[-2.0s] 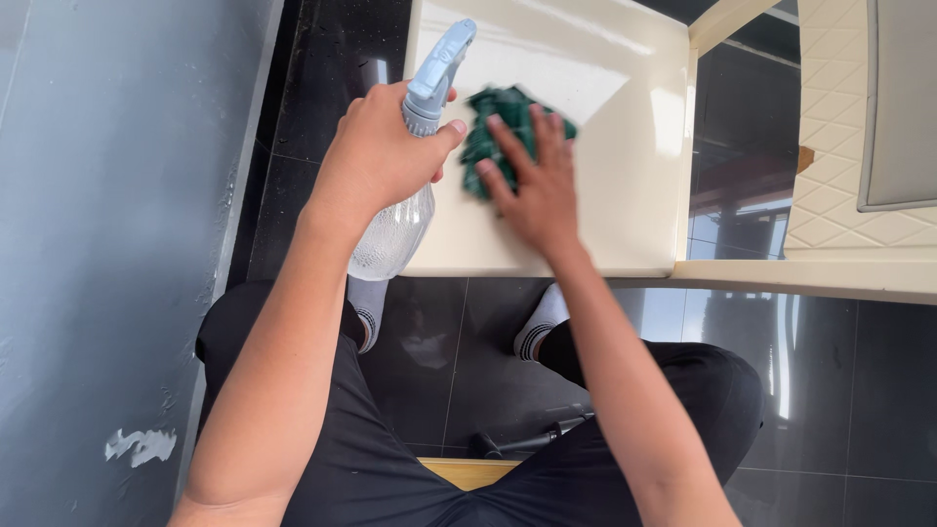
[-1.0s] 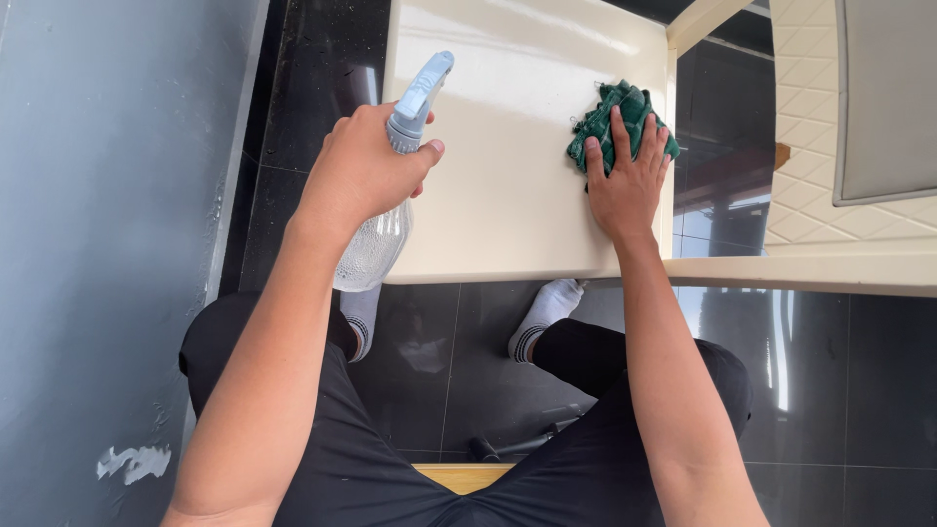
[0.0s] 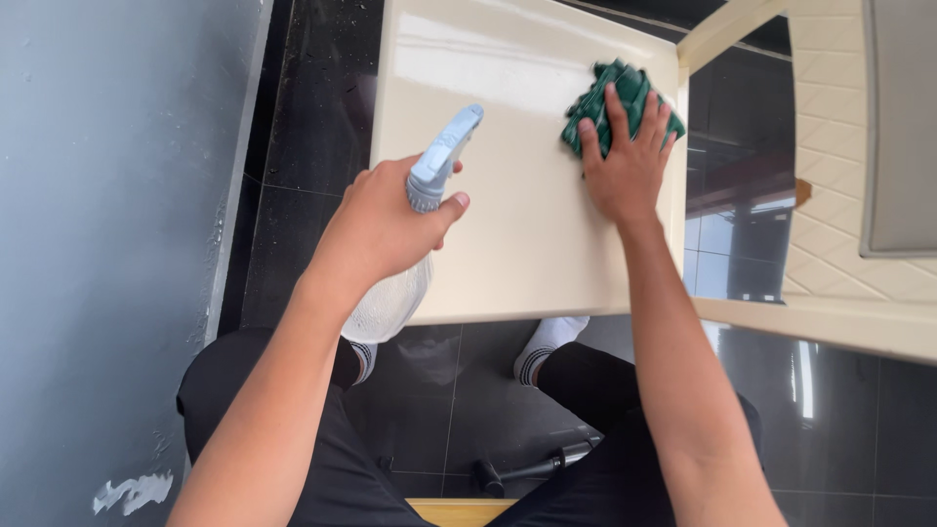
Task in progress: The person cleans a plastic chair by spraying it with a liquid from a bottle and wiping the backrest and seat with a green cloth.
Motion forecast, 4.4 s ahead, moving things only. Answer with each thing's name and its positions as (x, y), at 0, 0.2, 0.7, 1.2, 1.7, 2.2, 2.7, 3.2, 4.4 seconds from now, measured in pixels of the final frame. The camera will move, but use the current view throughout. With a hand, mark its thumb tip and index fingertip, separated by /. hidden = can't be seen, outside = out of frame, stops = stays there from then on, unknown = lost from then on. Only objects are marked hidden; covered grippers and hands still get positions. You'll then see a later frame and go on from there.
clear spray bottle with blue nozzle: (410, 239) (402, 231) (391, 235) (394, 229) (397, 232) (367, 219) (369, 223) (358, 213) (355, 222)
green checked cloth: (621, 113) (628, 60) (601, 75) (499, 234) (525, 112) (549, 14) (548, 90) (483, 169) (448, 230)
left hand: (465, 201)/(455, 174) (460, 196)/(449, 174) (444, 198)/(434, 173) (442, 194)/(433, 174) (447, 191)/(438, 167) (412, 178)/(401, 154) (398, 192)/(395, 177) (386, 177)/(380, 150) (391, 188)/(383, 173)
right hand: (583, 126)/(608, 87) (592, 74)/(619, 36) (566, 87)/(591, 50) (466, 265)/(476, 213) (488, 142)/(501, 91) (514, 20)/outside (514, 112)/(533, 66) (450, 202)/(458, 149) (414, 266)/(413, 212)

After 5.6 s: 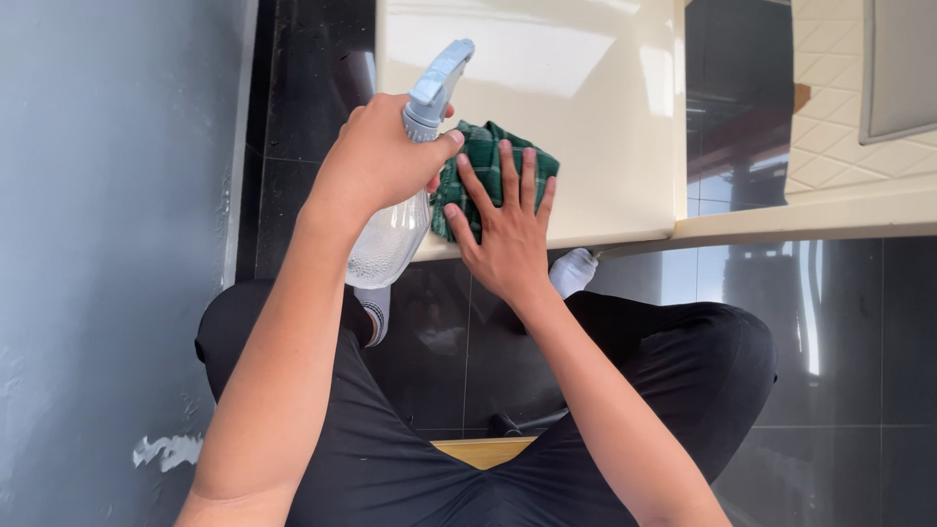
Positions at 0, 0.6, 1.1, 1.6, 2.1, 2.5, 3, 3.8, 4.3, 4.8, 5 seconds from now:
clear spray bottle with blue nozzle: (408, 171) (377, 178) (365, 160) (388, 178) (364, 158) (361, 151) (381, 162) (370, 149) (349, 148) (334, 170) (328, 181)
green checked cloth: (493, 179) (622, 129) (458, 181) (616, 128) (577, 4) (435, 58) (560, 159) outside outside (415, 122) (423, 175)
left hand: (457, 137)/(448, 121) (429, 138)/(416, 119) (416, 122)/(409, 107) (437, 141)/(432, 127) (408, 116)/(397, 98) (407, 113)/(397, 118) (431, 128)/(424, 111) (418, 106)/(407, 92) (384, 105)/(372, 79) (375, 128)/(369, 127) (370, 139)/(361, 130)
right hand: (455, 212)/(465, 161) (585, 137)/(617, 100) (426, 216)/(430, 159) (579, 146)/(604, 104) (539, 11)/outside (399, 101)/(405, 43) (522, 184)/(539, 137) outside (365, 35)/outside (377, 170)/(374, 110) (393, 219)/(387, 162)

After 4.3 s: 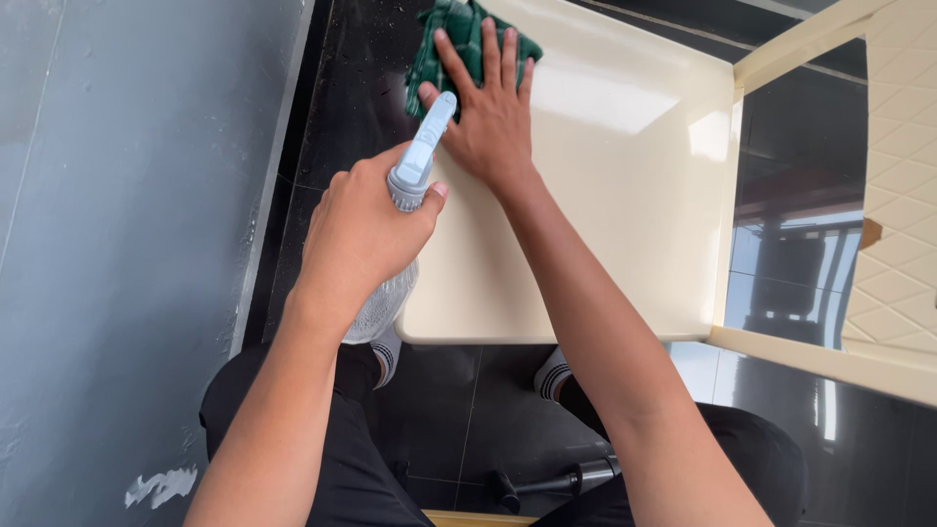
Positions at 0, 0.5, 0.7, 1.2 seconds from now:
clear spray bottle with blue nozzle: (398, 230) (379, 248) (372, 258) (466, 274)
green checked cloth: (468, 56) (464, 194) (467, 251) (636, 276)
left hand: (439, 193)/(429, 160) (427, 213)/(419, 205) (421, 224)/(411, 207) (521, 250)/(508, 224)
right hand: (423, 95)/(439, 38) (420, 237)/(424, 178) (431, 292)/(432, 234) (591, 295)/(617, 250)

